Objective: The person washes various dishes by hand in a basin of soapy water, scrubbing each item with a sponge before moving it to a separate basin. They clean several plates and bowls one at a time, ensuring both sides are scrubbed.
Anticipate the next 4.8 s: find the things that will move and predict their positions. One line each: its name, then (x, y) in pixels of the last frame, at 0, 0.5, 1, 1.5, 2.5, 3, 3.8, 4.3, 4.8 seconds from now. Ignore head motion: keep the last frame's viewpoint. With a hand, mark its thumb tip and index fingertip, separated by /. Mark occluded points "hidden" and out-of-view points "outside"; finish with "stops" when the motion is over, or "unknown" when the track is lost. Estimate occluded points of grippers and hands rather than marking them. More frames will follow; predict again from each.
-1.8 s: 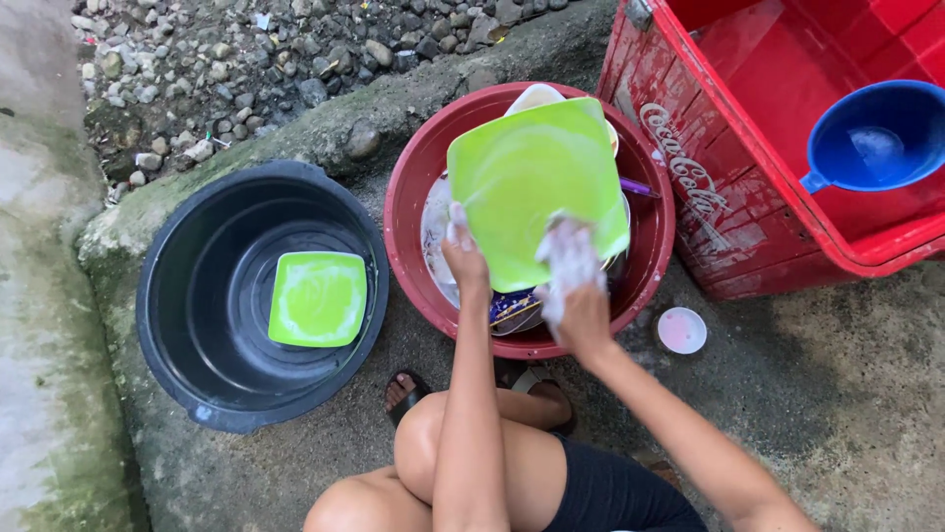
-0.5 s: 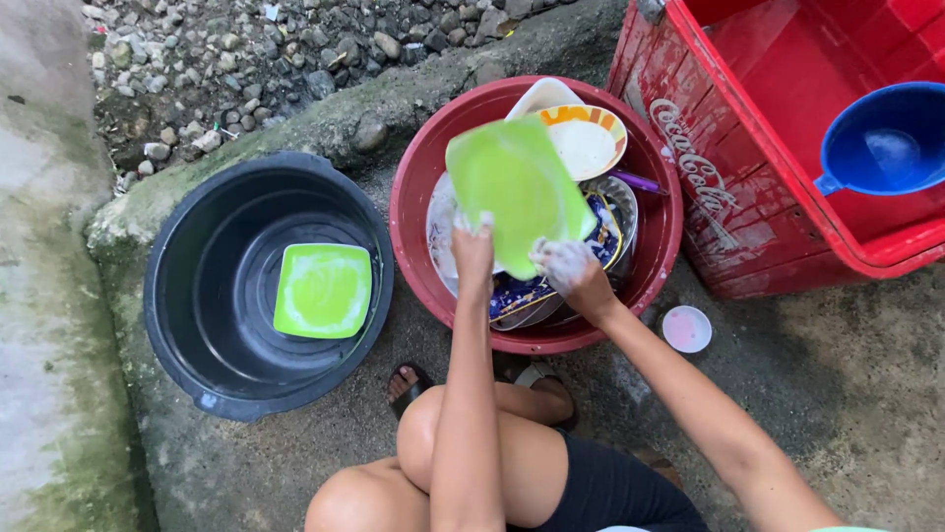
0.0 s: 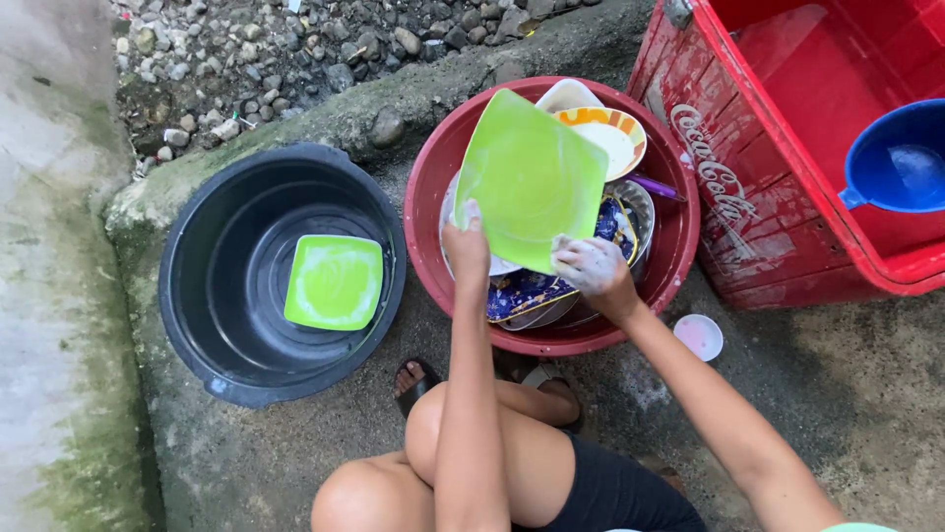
large green square plate: (532, 180) (538, 182) (551, 172) (536, 154) (539, 197) (583, 203) (561, 190) (491, 175) (540, 207)
soapy sponge: (573, 257) (559, 245) (530, 247) (526, 243) (596, 164) (521, 186) (504, 224) (572, 180) (536, 164)
left hand: (473, 204)/(479, 207) (491, 206)/(493, 194) (482, 207)/(504, 205) (484, 209)/(506, 207) (470, 210)/(490, 245) (486, 207)/(505, 242) (460, 205)/(487, 239) (437, 204)/(464, 220) (481, 201)/(493, 231)
right hand: (566, 267)/(557, 263) (560, 256)/(541, 248) (529, 262)/(524, 238) (519, 265)/(517, 234) (584, 182)/(586, 152) (516, 200)/(507, 169) (513, 255)/(489, 218) (576, 202)/(559, 178) (540, 200)/(517, 173)

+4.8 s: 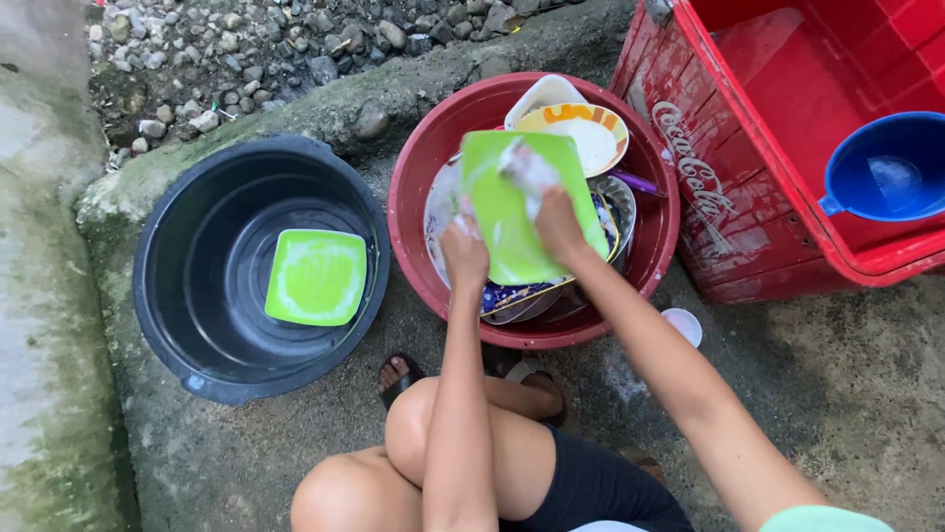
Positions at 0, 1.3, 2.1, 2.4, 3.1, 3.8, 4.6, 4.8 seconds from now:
large green square plate: (529, 207) (544, 230) (565, 220) (548, 229) (441, 172) (477, 123) (549, 200) (555, 153)
soapy sponge: (524, 164) (644, 187) (610, 154) (565, 180) (519, 158) (463, 173) (500, 175) (490, 175)
left hand: (469, 201)/(482, 231) (462, 219)/(487, 223) (512, 207)/(519, 199) (508, 220)/(505, 202) (409, 196)/(399, 181) (428, 183)/(443, 178) (498, 210)/(497, 190) (485, 210)/(480, 182)
right hand: (528, 200)/(505, 172) (668, 170)/(649, 182) (589, 168)/(595, 152) (522, 210)/(517, 192) (522, 135)/(504, 137) (481, 187)/(489, 157) (504, 167)/(504, 152) (488, 185)/(478, 163)

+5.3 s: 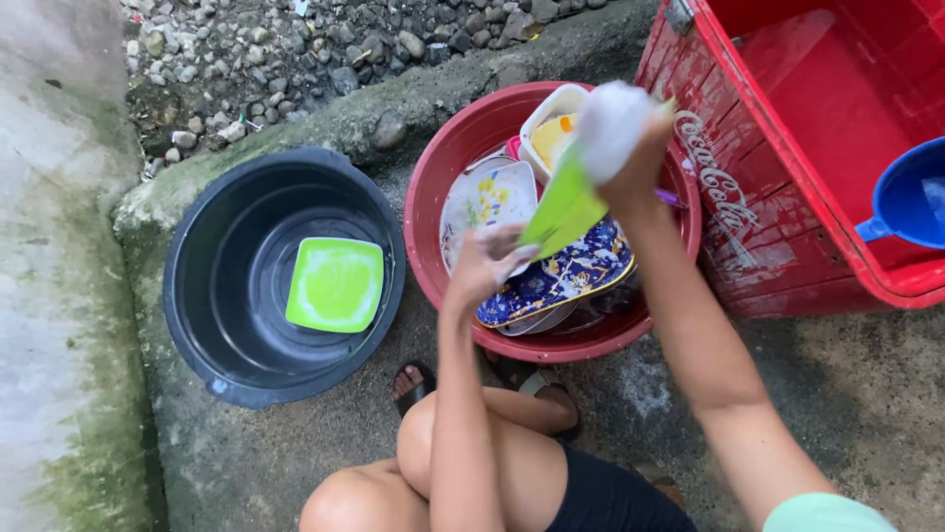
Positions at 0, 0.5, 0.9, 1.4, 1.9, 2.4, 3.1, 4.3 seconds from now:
large green square plate: (573, 199) (557, 195) (553, 206) (580, 246) (558, 222) (612, 208) (599, 227) (581, 187)
soapy sponge: (613, 124) (609, 153) (629, 195) (513, 189) (625, 144) (564, 190) (644, 143) (681, 129)
left hand: (531, 251)/(529, 230) (494, 213)/(491, 201) (492, 222)/(488, 211) (515, 226)/(517, 215) (496, 206)/(494, 197) (550, 236)/(555, 221) (566, 242)/(568, 226) (509, 219)/(507, 202)
right hand: (593, 111)/(598, 123) (564, 189)/(602, 167) (626, 174)/(618, 164) (511, 181)/(523, 185) (610, 119)/(604, 128) (537, 177)/(541, 177) (638, 134)/(629, 138) (684, 93)/(660, 135)

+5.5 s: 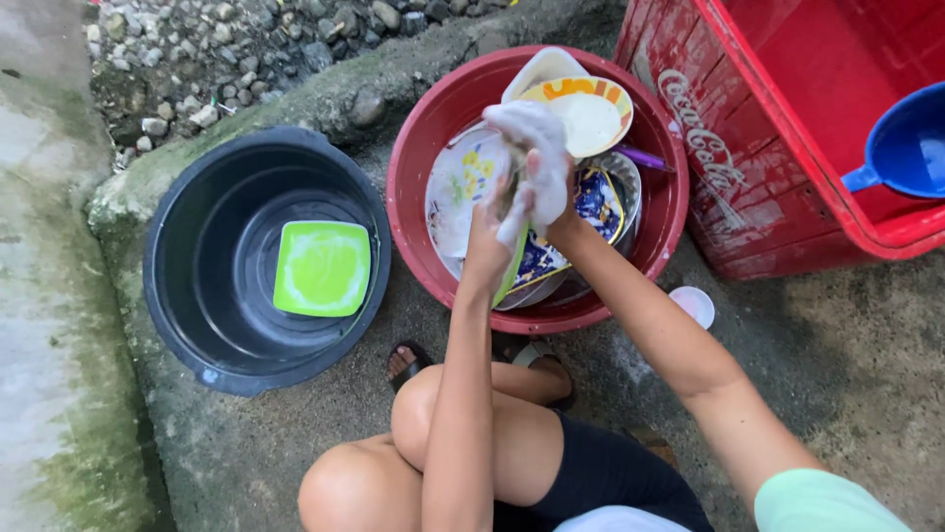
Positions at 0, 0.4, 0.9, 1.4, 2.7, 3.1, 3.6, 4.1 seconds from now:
large green square plate: (520, 236) (530, 222) (559, 216) (552, 177) (554, 161) (525, 156) (540, 184) (589, 158)
soapy sponge: (529, 137) (546, 147) (591, 110) (621, 117) (520, 159) (590, 143) (584, 108) (514, 186)
left hand: (530, 197)/(516, 161) (538, 204)/(528, 166) (524, 215)/(525, 196) (514, 194)/(503, 173) (473, 189)/(471, 174) (454, 191)/(447, 171) (480, 188)/(477, 172) (531, 212)/(529, 196)
right hand: (531, 157)/(499, 125) (543, 136)/(522, 134) (576, 103)/(571, 119) (596, 121)/(603, 95) (499, 172)/(508, 154) (546, 159)/(536, 165) (559, 117)/(563, 95) (503, 180)/(500, 163)

